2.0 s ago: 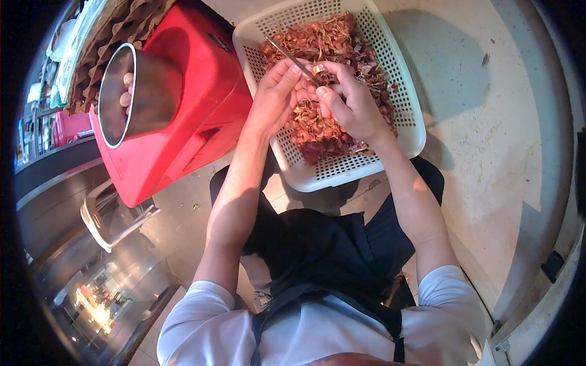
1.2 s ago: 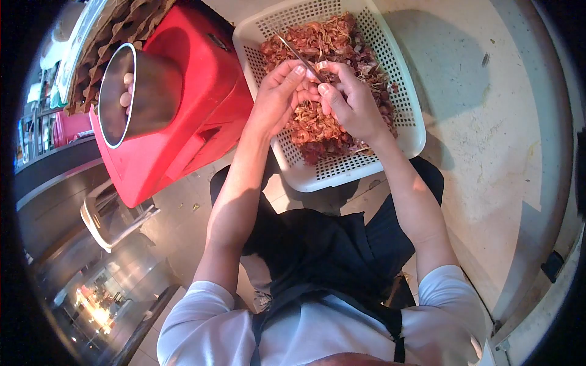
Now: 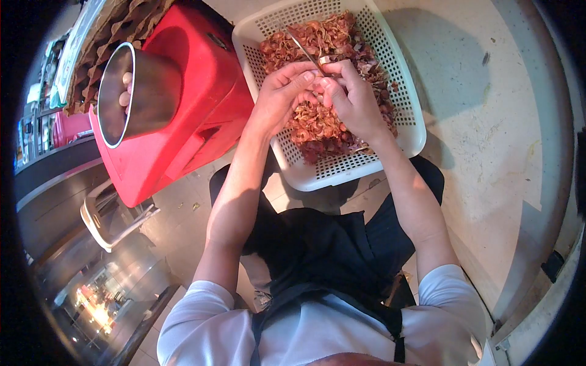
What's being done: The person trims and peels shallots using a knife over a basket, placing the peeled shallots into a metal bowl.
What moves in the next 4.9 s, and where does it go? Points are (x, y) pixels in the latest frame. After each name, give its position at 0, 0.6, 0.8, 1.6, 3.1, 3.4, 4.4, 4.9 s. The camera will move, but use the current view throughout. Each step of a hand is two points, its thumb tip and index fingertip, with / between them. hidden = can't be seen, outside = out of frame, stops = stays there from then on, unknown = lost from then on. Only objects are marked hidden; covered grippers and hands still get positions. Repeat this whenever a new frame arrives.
left hand: (307, 73)/(319, 70) (304, 75)/(316, 72) (305, 74)/(317, 70) (306, 73)/(314, 65) (303, 74)/(309, 64) stops

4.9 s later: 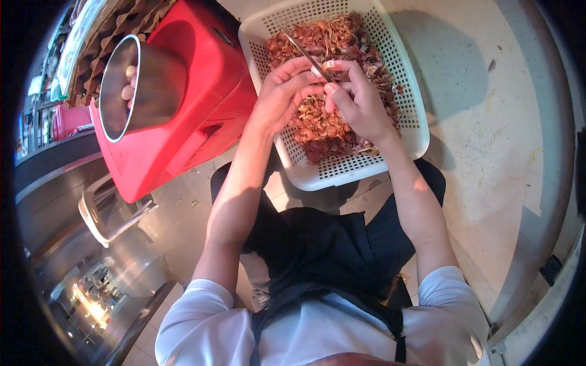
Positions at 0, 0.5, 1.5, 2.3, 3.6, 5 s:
kitchen knife with pale handle: (320, 70) (327, 66) (329, 65) (321, 68) (320, 70) (365, 70)
small pale shallot: (316, 71) (319, 72) (318, 69) (317, 72) (317, 73) (284, 97)
left hand: (309, 72)/(318, 61) (310, 73)/(320, 64) (314, 75)/(316, 60) (315, 77)/(316, 64) (313, 75)/(316, 64) (286, 102)/(286, 86)
right hand: (329, 87)/(330, 74) (334, 81)/(335, 75) (335, 81)/(336, 70) (330, 84)/(330, 74) (327, 87)/(329, 70) (360, 66)/(365, 65)

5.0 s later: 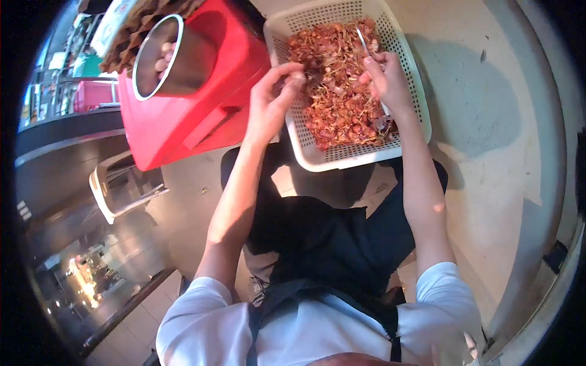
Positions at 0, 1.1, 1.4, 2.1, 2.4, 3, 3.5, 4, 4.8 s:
kitchen knife with pale handle: (372, 64) (329, 128) (309, 110) (302, 100) (304, 100) (313, 101) (378, 54) hidden hidden
left hand: (299, 81)/(301, 69) (333, 139)/(338, 144) (306, 109)/(313, 116) (298, 96)/(305, 106) (299, 99)/(305, 107) (307, 100)/(310, 110) (353, 72)/(353, 73) (359, 104)/(358, 96) (380, 132)/(396, 123)
right hand: (367, 60)/(372, 60) (340, 161)/(366, 119) (450, 163)/(448, 154) (426, 156)/(412, 160) (423, 157)/(410, 160) (447, 143)/(446, 137) (370, 65)/(385, 65) (382, 48)/(387, 59) (385, 39)/(384, 58)

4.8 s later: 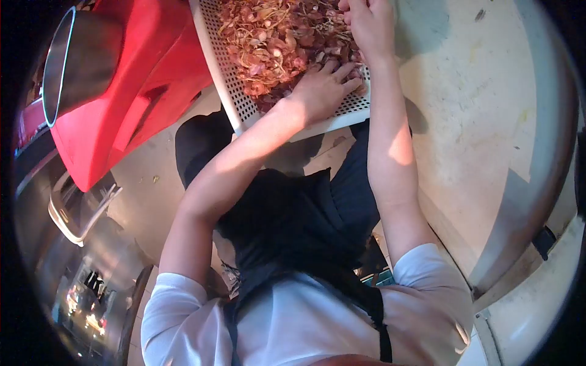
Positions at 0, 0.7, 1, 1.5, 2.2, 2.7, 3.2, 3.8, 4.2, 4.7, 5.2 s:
kitchen knife with pale handle: hidden hidden hidden hidden hidden hidden hidden outside outside (325, 8) outside
pink shallot: hidden hidden hidden hidden hidden hidden hidden (310, 45) (302, 32) (291, 16) outside
left hand: (339, 89)/(359, 78) (278, 40)/(288, 28) (271, 34)/(275, 14) (272, 31)/(288, 17) (298, 59)/(315, 53) (295, 71)/(300, 63) (324, 57)/(332, 48) (316, 52)/(319, 47) (314, 31)/(306, 40) (286, 3)/outside outside
right hand: outside/(347, 2) outside outside outside/(380, 2) outside outside outside outside/(353, 3) outside outside (292, 8)/outside

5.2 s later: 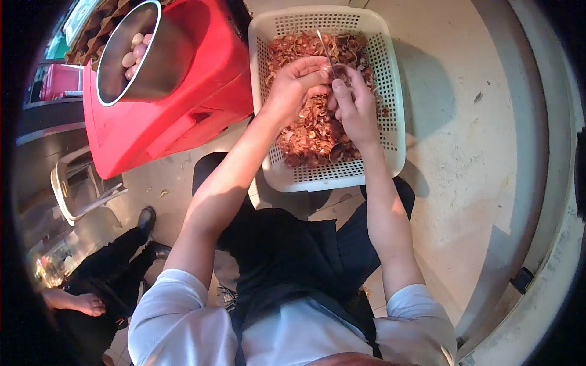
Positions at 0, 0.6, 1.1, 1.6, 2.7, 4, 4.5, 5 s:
left hand: (324, 71)/(327, 62) (319, 67)/(322, 61) (333, 81)/(333, 66) (324, 72)/(329, 63) (327, 72)/(331, 63) (325, 70)/(326, 61) (326, 70)/(326, 61) (330, 75)/(328, 64)

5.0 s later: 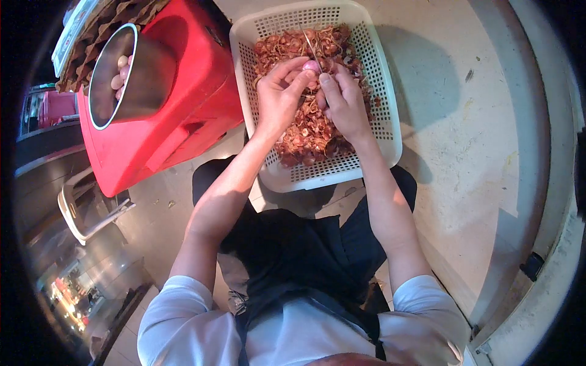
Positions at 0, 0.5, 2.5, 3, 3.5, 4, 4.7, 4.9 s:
kitchen knife with pale handle: (319, 67) (322, 76) (333, 93) (344, 68) (349, 70) (329, 79) (340, 72) (339, 71)
pink shallot: (311, 68) (309, 67) (307, 69) (306, 64) (307, 68) (298, 67) (306, 61) (305, 64)
left hand: (311, 71)/(309, 60) (308, 74)/(305, 60) (303, 73)/(311, 58) (309, 67)/(313, 61) (308, 71)/(311, 63) (300, 66)/(306, 57) (308, 66)/(310, 60) (309, 68)/(311, 60)
right hand: (325, 76)/(317, 72) (327, 82)/(320, 92) (330, 72)/(326, 70) (345, 70)/(344, 72) (346, 73)/(352, 64) (342, 77)/(339, 73) (341, 67)/(336, 73) (340, 69)/(334, 74)

